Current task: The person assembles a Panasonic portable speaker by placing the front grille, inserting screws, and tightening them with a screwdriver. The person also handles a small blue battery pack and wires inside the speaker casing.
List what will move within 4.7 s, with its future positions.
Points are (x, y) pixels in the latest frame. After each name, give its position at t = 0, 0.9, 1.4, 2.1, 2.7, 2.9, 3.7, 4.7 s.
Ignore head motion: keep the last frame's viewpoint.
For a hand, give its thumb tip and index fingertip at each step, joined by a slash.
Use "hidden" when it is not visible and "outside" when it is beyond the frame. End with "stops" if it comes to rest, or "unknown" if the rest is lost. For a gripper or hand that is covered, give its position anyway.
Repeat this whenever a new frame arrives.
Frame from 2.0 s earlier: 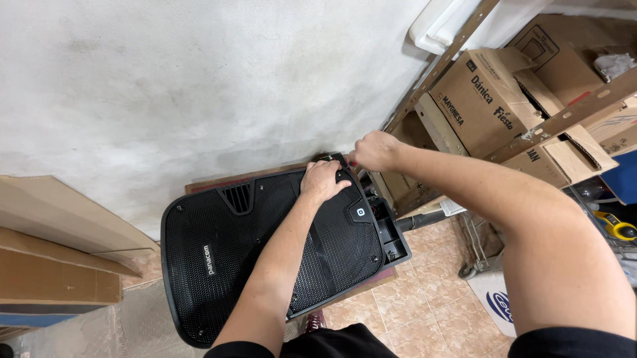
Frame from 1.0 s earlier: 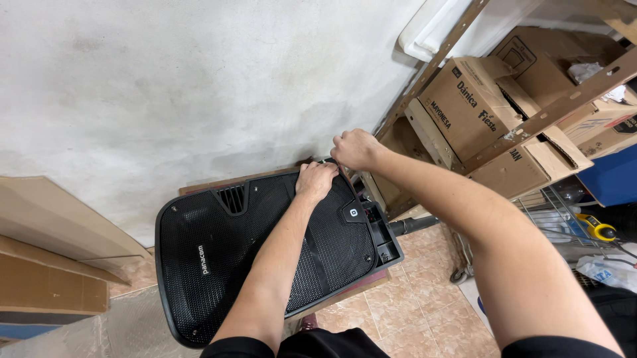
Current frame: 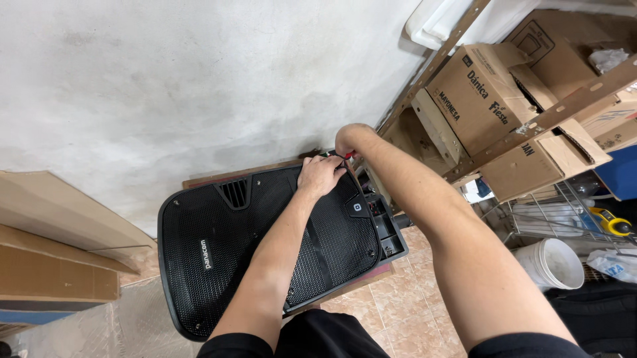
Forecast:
red-handled screwdriver: (347, 156) (344, 161) (348, 158) (343, 161) (337, 160) (339, 159) (360, 174) (370, 217)
left hand: (345, 172)/(341, 163) (349, 182)/(337, 170) (346, 174)/(341, 166) (344, 167)/(339, 168) (346, 181)/(335, 167) (347, 180)/(336, 167) (350, 182)/(339, 169) (358, 257)/(348, 232)
right hand: (344, 158)/(350, 160) (350, 156)/(352, 156) (344, 162)/(349, 161) (350, 155)/(351, 154) (339, 161)/(346, 158) (343, 160)/(347, 153) (357, 179)/(371, 181) (362, 217)/(366, 215)

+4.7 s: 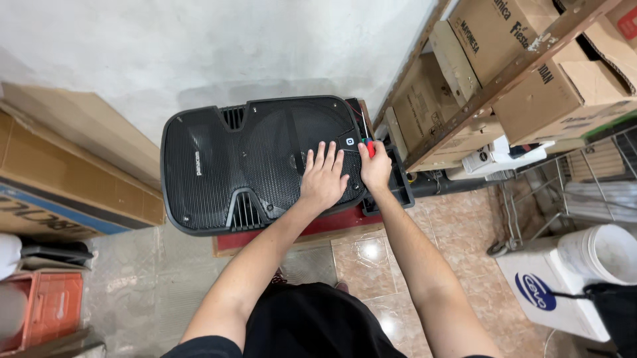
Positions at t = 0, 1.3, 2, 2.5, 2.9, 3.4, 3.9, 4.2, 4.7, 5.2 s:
red-handled screwdriver: (369, 145) (378, 165) (373, 164) (372, 165) (369, 168) (386, 163) (376, 165) (375, 165) (378, 158) (370, 161)
left hand: (348, 177)/(341, 152) (361, 174)/(363, 172) (359, 174)/(363, 172) (358, 176)/(363, 174) (361, 176)/(364, 173) (370, 172)/(372, 168) stops
right hand: (360, 143)/(367, 144) (384, 171)/(384, 160) (378, 169)/(378, 158) (375, 170)/(378, 160) (369, 165)/(372, 163) (381, 163)/(386, 167) (383, 152)/(384, 152) (375, 158)/(375, 159) (371, 157)/(375, 160) (370, 148)/(372, 147)

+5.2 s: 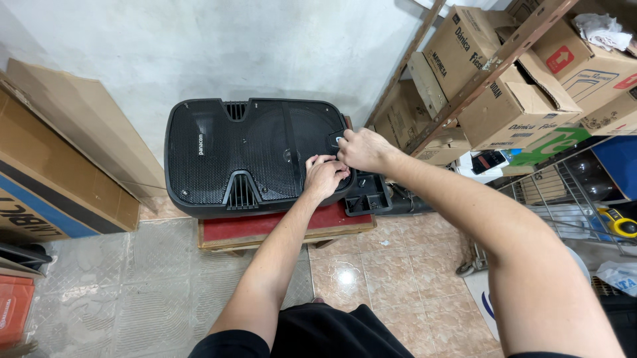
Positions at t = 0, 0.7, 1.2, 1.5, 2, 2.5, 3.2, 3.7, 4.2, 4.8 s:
right hand: (350, 150)/(352, 149) (347, 162)/(357, 161) (360, 156)/(364, 155) (355, 152)/(356, 153) (352, 159)/(361, 159) (356, 151)/(357, 153) (355, 157)/(359, 160) (352, 159)/(354, 157) (346, 162)/(352, 164) (350, 155)/(348, 153)

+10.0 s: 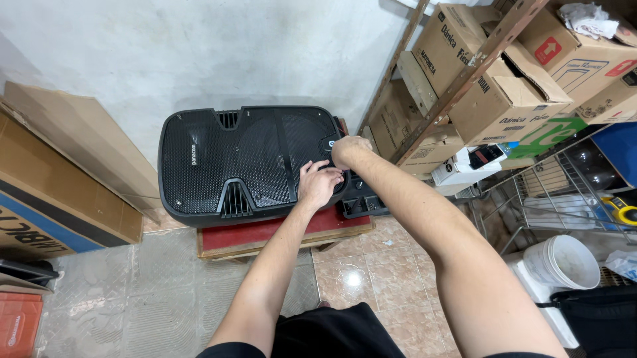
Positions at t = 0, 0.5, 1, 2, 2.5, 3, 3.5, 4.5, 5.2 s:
right hand: (344, 161)/(345, 163) (347, 161)/(347, 163) (340, 175)/(344, 170) (343, 164)/(347, 166) stops

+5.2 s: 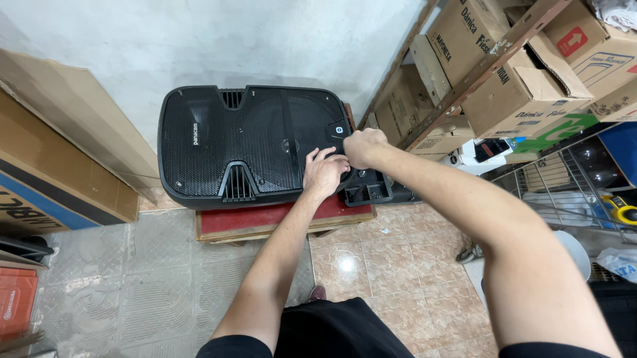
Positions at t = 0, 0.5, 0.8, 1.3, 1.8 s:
left hand: (347, 170)/(348, 167) (345, 167)/(347, 165) (344, 164)/(347, 164) (333, 161)/(335, 161) (245, 169)/(248, 162)
right hand: (350, 157)/(355, 154) (354, 161)/(355, 151) (347, 162)/(351, 151) (350, 160)/(357, 148) (355, 173)/(367, 167)

